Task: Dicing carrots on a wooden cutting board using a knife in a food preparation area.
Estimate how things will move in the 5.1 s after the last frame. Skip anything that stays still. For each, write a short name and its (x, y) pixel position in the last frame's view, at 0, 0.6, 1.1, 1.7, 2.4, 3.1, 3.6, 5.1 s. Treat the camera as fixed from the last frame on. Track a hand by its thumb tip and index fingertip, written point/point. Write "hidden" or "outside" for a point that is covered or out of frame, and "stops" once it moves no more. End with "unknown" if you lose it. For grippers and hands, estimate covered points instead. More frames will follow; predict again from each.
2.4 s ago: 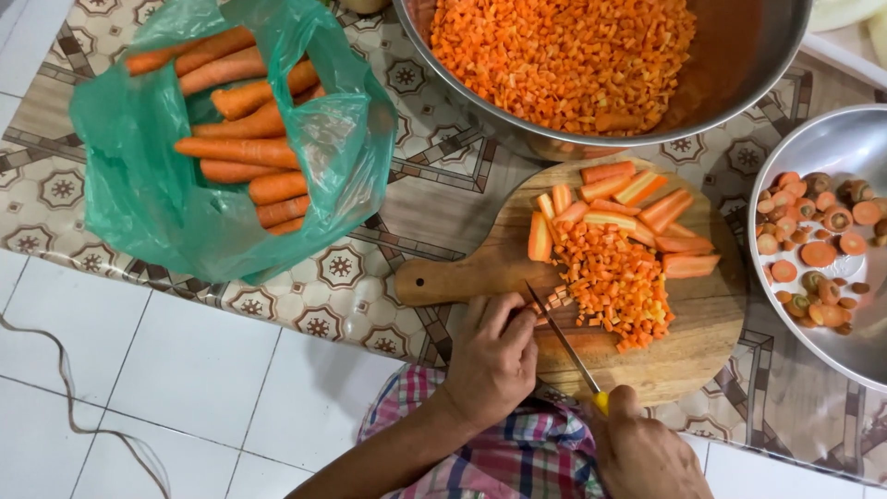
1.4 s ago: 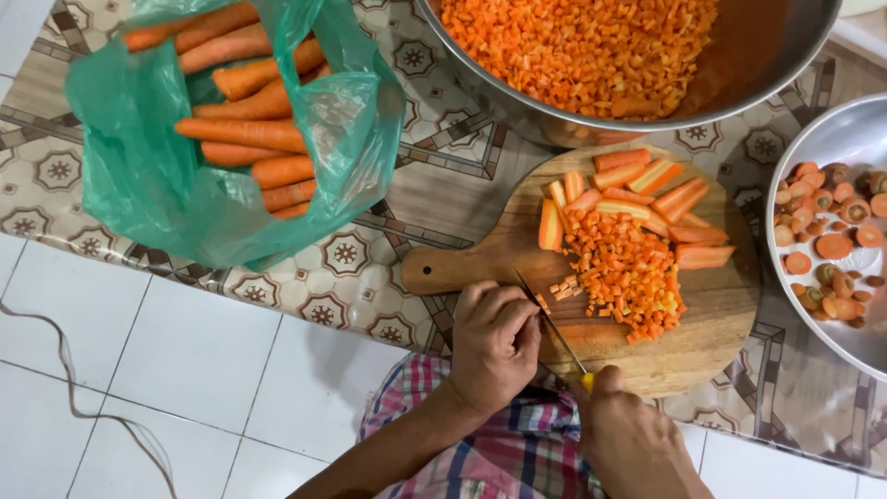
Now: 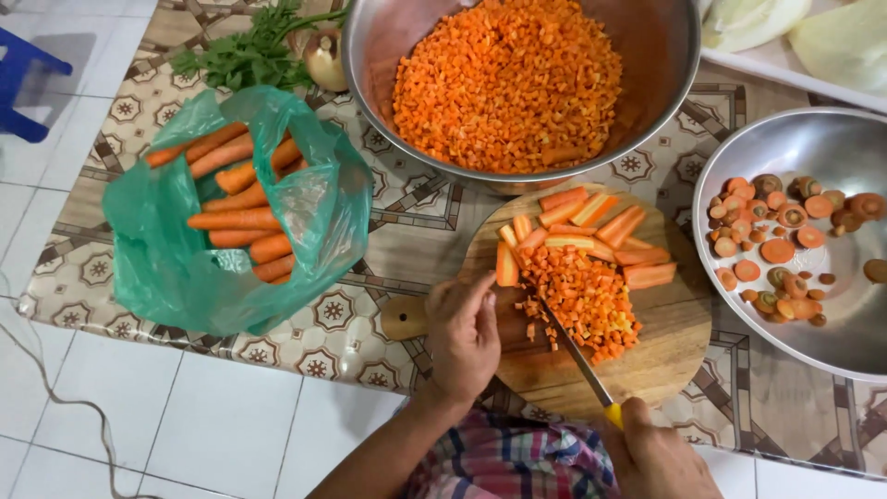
yellow-handled knife: (588, 371) (600, 367) (593, 358) (599, 360) (576, 375) (569, 383) (584, 373) (583, 387)
thick carrot wedge: (507, 265) (512, 284) (512, 311) (506, 314) (499, 319) (484, 316) (505, 336) (521, 332)
left hand: (491, 296)/(494, 272) (504, 296)/(502, 259) (528, 321)/(535, 309) (530, 329)/(528, 331) (491, 326)/(500, 306) (477, 316)/(477, 291) (515, 349)/(504, 324) (517, 352)/(513, 327)
right hand: (607, 431)/(633, 422) (620, 429)/(646, 422) (610, 417)/(634, 419) (615, 424)/(639, 419) (610, 432)/(622, 422) (595, 430)/(606, 419) (609, 427)/(628, 429) (595, 428)/(624, 430)

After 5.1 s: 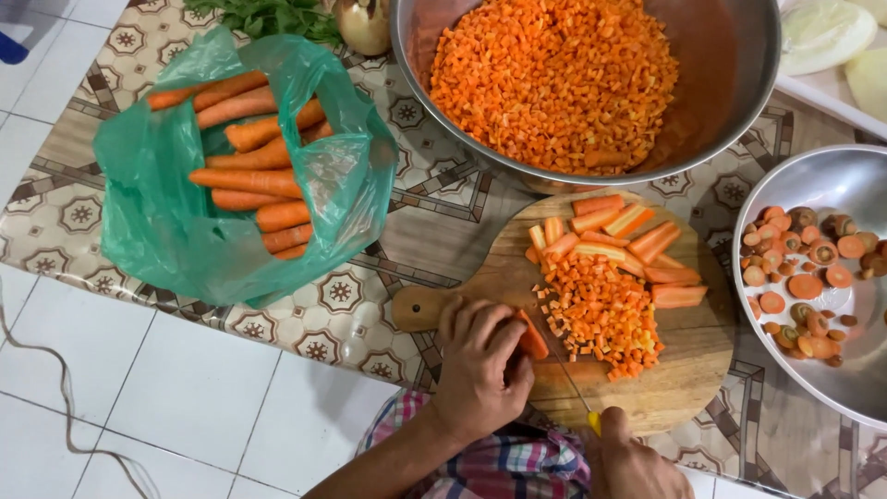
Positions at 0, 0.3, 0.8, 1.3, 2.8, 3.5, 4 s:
yellow-handled knife: (577, 391) (568, 392) (567, 390) (561, 366) (590, 382) (593, 388) (577, 369)
thick carrot wedge: (532, 335) (529, 336) (527, 329) (524, 324) (519, 325) (523, 319) (515, 314)
left hand: (526, 356)/(524, 330) (525, 359)/(521, 324) (525, 351)/(517, 318) (522, 343)/(512, 309) (515, 344)/(510, 326) (514, 337)/(511, 318) (508, 335)/(503, 322)
right hand: (585, 432)/(613, 437) (579, 433)/(606, 438) (575, 428)/(606, 437) (566, 410)/(598, 429) (599, 447)/(625, 460) (601, 448)/(637, 456) (587, 425)/(626, 441)

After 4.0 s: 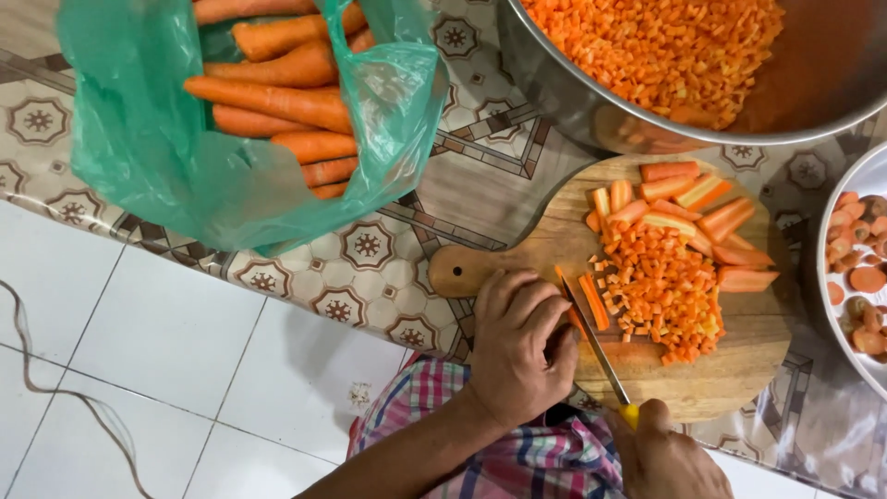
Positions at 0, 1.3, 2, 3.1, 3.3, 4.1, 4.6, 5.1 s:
yellow-handled knife: (604, 362) (624, 382) (617, 372) (616, 360) (616, 362) (617, 367) (626, 354) (603, 352)
thick carrot wedge: (581, 305) (592, 322) (593, 322) (592, 312) (593, 312) (586, 310) (584, 313) (579, 316)
left hand: (569, 329)/(566, 313) (575, 334)/(568, 319) (574, 337)/(584, 312) (580, 333)/(584, 320) (580, 335)/(585, 325) (570, 327)/(572, 338) stops
right hand: (614, 421)/(654, 440) (638, 453)/(661, 461) (626, 436)/(658, 448) (628, 423)/(658, 446) (628, 424)/(661, 447) (626, 425)/(662, 449) (633, 415)/(670, 438) (615, 410)/(649, 437)

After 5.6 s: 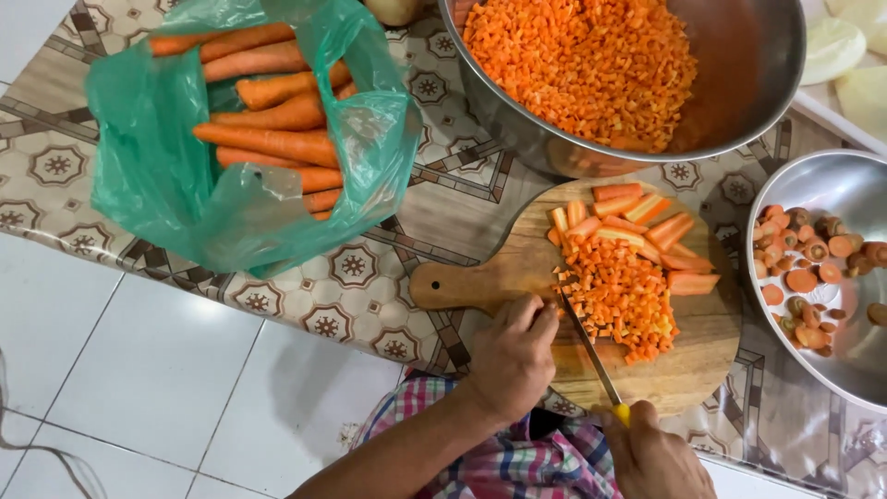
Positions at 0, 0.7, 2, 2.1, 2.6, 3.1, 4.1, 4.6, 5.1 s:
yellow-handled knife: (595, 360) (604, 362) (588, 360) (589, 361) (586, 366) (577, 367) (572, 371) (587, 376) (566, 380)
left hand: (543, 323)/(552, 308) (549, 318)/(552, 317) (538, 326)/(546, 319) (538, 324)/(545, 322) (540, 317)/(544, 316) (536, 328)/(543, 318) (537, 326)/(541, 328) (542, 328)/(552, 309) (542, 329)/(546, 324)
right hand: (603, 421)/(637, 447) (622, 424)/(653, 436) (604, 420)/(635, 442) (602, 420)/(633, 440) (598, 422)/(630, 448) (592, 426)/(625, 449) (585, 431)/(620, 448) (601, 438)/(629, 446) (589, 445)/(623, 449)

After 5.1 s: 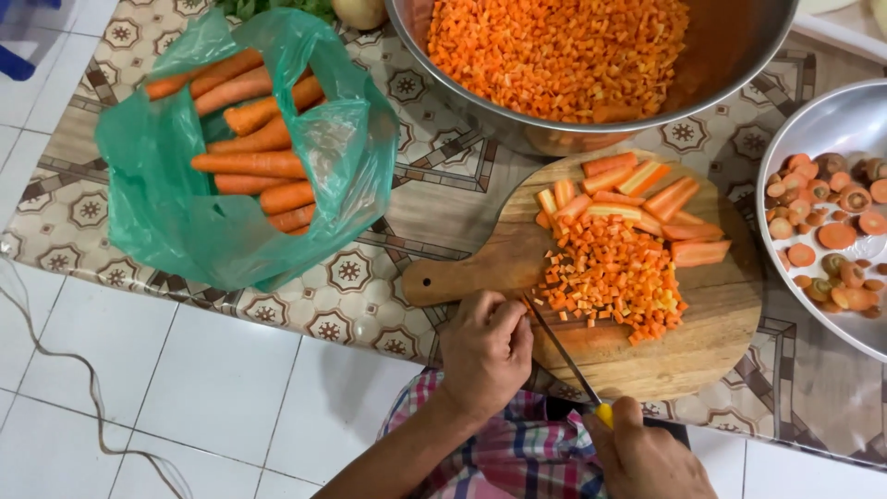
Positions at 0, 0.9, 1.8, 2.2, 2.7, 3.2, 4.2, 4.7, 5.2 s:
yellow-handled knife: (571, 363) (631, 361) (577, 341) (582, 332) (584, 330) (592, 333) (578, 343) (604, 323) (583, 352)
thin pale carrot wedge: (546, 202) (546, 202) (566, 217) (546, 273) (544, 290) (542, 306) (535, 306) (548, 314) (544, 305)
left hand: (520, 317)/(521, 312) (560, 307)/(574, 290) (568, 221)/(569, 212) (550, 287)/(552, 285) (533, 290)/(535, 274) (551, 322)/(547, 275) (534, 334)/(533, 303) (548, 286)/(550, 283) (536, 312)/(537, 295)
right hand: (595, 427)/(631, 430) (645, 421)/(670, 422) (605, 399)/(626, 400) (605, 387)/(628, 385) (608, 392)/(634, 390) (611, 382)/(638, 380) (604, 406)/(626, 399) (623, 396)/(647, 392) (605, 406)/(632, 414)

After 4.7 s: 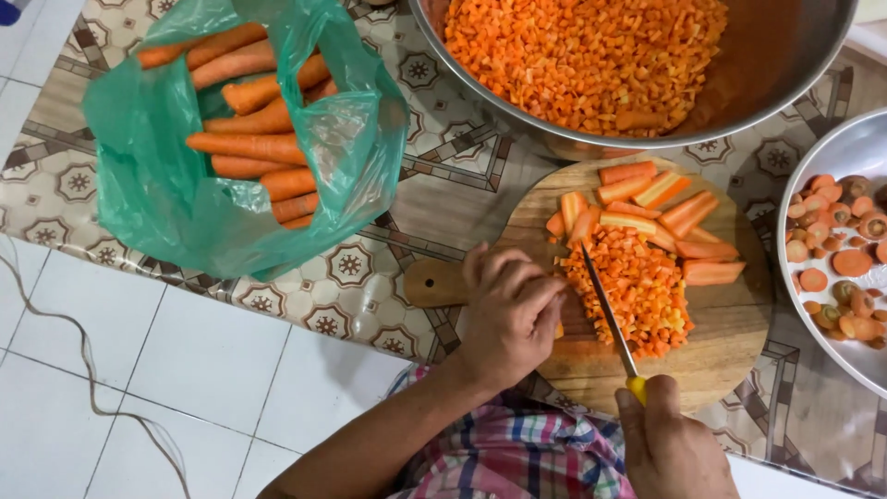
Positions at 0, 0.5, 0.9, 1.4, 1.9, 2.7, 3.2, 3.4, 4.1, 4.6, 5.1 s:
yellow-handled knife: (614, 328) (588, 356) (586, 355) (579, 346) (613, 380) (620, 385) (627, 374) (620, 365) (616, 353) stops
thin pale carrot wedge: (557, 324) (554, 315) (549, 316) (544, 308) (544, 314) (547, 313) (561, 326) (557, 327) (565, 316) (570, 312) (581, 307)
left hand: (559, 294)/(562, 291) (544, 322)/(548, 304) (542, 327)/(539, 305) (543, 324)/(536, 302) (543, 324)/(536, 310) (548, 328)/(537, 303) (541, 333)/(543, 323) (534, 339)/(544, 307) (538, 324)/(544, 326) (539, 322)/(541, 331) (545, 317)/(544, 330)
right hand: (627, 407)/(652, 405) (607, 415)/(634, 424) (604, 413)/(635, 422) (592, 403)/(629, 419) (638, 448)/(666, 453) (631, 449)/(671, 456) (639, 446)/(666, 454) (633, 432)/(661, 450) (630, 428)/(653, 444) (631, 422)/(659, 439) (624, 417)/(660, 442)

